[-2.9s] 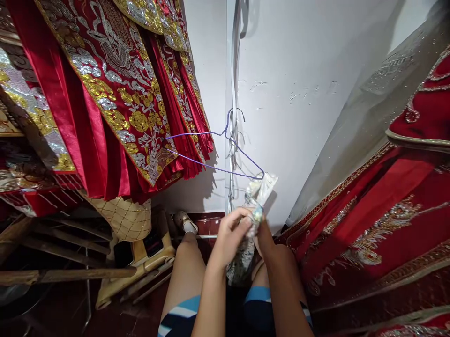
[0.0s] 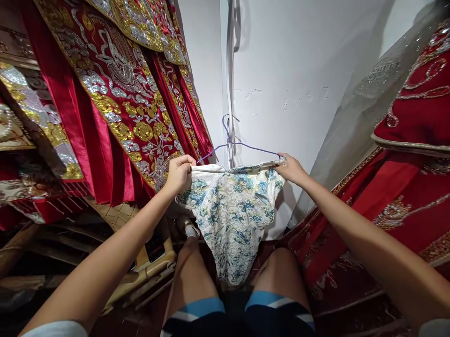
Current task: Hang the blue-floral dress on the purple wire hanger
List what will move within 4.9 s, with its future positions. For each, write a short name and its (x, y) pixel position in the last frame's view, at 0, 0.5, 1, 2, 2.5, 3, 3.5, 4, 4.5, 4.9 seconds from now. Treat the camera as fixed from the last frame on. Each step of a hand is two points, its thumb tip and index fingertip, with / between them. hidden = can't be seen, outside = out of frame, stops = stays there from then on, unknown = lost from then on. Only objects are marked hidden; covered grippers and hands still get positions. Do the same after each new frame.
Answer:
blue-floral dress: (231, 213) (241, 202) (239, 208) (165, 260) (174, 247) (176, 256) (226, 206) (231, 207) stops
purple wire hanger: (233, 154) (233, 154) (233, 154) (179, 173) (194, 196) (208, 194) (221, 174) (231, 160) stops
left hand: (189, 169)/(194, 169) (196, 160)/(197, 159) (191, 165)/(189, 174) (192, 148)/(213, 171) (180, 149)/(198, 163) (205, 155)/(230, 168) unknown
right hand: (272, 167)/(276, 156) (281, 159)/(279, 162) (284, 164)/(267, 168) (219, 236)/(205, 187) (252, 205)/(252, 192) (241, 225)/(225, 194) (259, 177)/(268, 145) (244, 208)/(239, 188) (248, 219)/(256, 236) (251, 222)/(255, 236)

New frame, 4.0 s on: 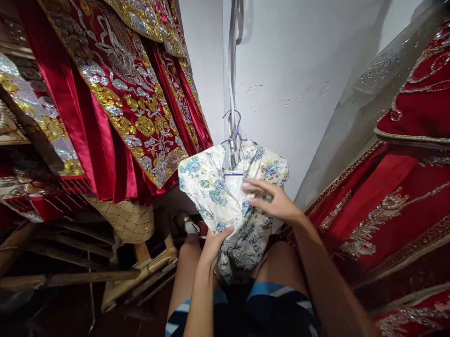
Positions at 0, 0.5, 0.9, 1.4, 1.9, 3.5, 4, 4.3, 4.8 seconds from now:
blue-floral dress: (234, 201) (236, 200) (235, 201) (235, 196) (233, 197) (237, 200) (237, 241) (247, 249) (254, 263)
left hand: (232, 226)/(222, 210) (243, 231)/(231, 214) (233, 227)/(225, 218) (239, 234)/(241, 223) (249, 237)/(250, 239) unknown
right hand: (248, 202)/(243, 183) (251, 213)/(259, 229) (254, 216)/(258, 229) (242, 226)/(243, 237) (251, 188)/(249, 192) (242, 216)/(243, 226) (249, 224)/(245, 236) unknown

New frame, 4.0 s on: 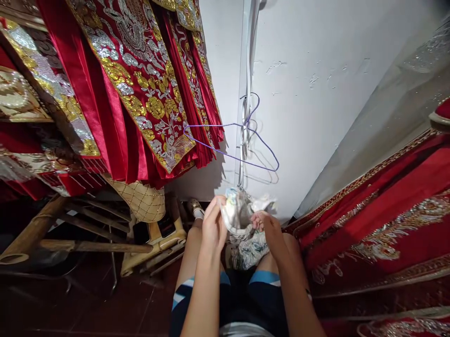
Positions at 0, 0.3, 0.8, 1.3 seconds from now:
blue-floral dress: (245, 229) (255, 238) (261, 252) (236, 200)
left hand: (226, 202)/(227, 210) (286, 250)/(289, 263) (251, 221)/(246, 230) (211, 190)/(203, 194)

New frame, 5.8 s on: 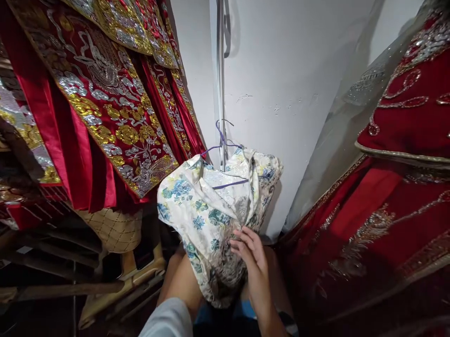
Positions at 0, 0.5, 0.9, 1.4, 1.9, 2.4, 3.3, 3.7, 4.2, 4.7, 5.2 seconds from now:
blue-floral dress: (217, 215) (208, 218) (207, 215) (220, 209) (222, 208) (220, 207) (216, 207) (216, 218) (218, 214) (214, 199) (218, 205)
right hand: (241, 242)/(241, 229) (224, 236)/(226, 252) (224, 238)/(224, 250) (226, 244)/(225, 256) (227, 236)/(225, 246) (220, 194)/(218, 202) (224, 159)/(224, 159) (222, 168)/(220, 172) (218, 179)/(216, 186) (220, 201)/(218, 209) (223, 214)/(222, 222)

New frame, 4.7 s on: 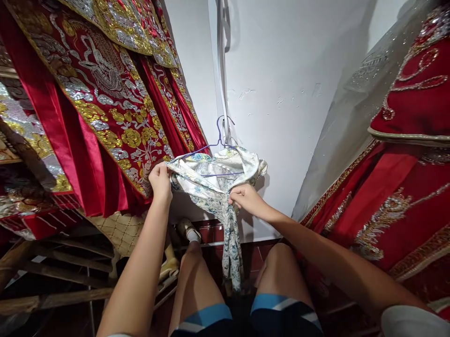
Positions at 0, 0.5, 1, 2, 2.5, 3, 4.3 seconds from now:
blue-floral dress: (225, 197) (230, 202) (240, 200) (232, 223) (235, 268) (245, 239) (237, 222)
left hand: (165, 163)/(168, 166) (177, 161)/(178, 166) (183, 186)/(182, 193) (198, 197)/(199, 200) (241, 233)/(246, 236) (219, 212)/(224, 191) (196, 189)/(194, 194)
right hand: (232, 198)/(231, 206) (236, 210)/(236, 218) (238, 218)/(239, 227) (247, 229)/(248, 238) unknown

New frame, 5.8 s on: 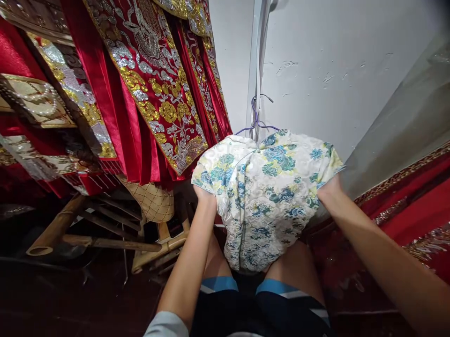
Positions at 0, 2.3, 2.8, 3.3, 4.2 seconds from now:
blue-floral dress: (266, 192) hidden (247, 184) (240, 187) (244, 181)
purple wire hanger: (256, 130) hidden hidden (263, 144) (263, 144)
right hand: (304, 162)/(289, 169) (276, 248)/(259, 233) (276, 236)/(261, 227) (269, 210)/(265, 206) (267, 204)/(268, 211)

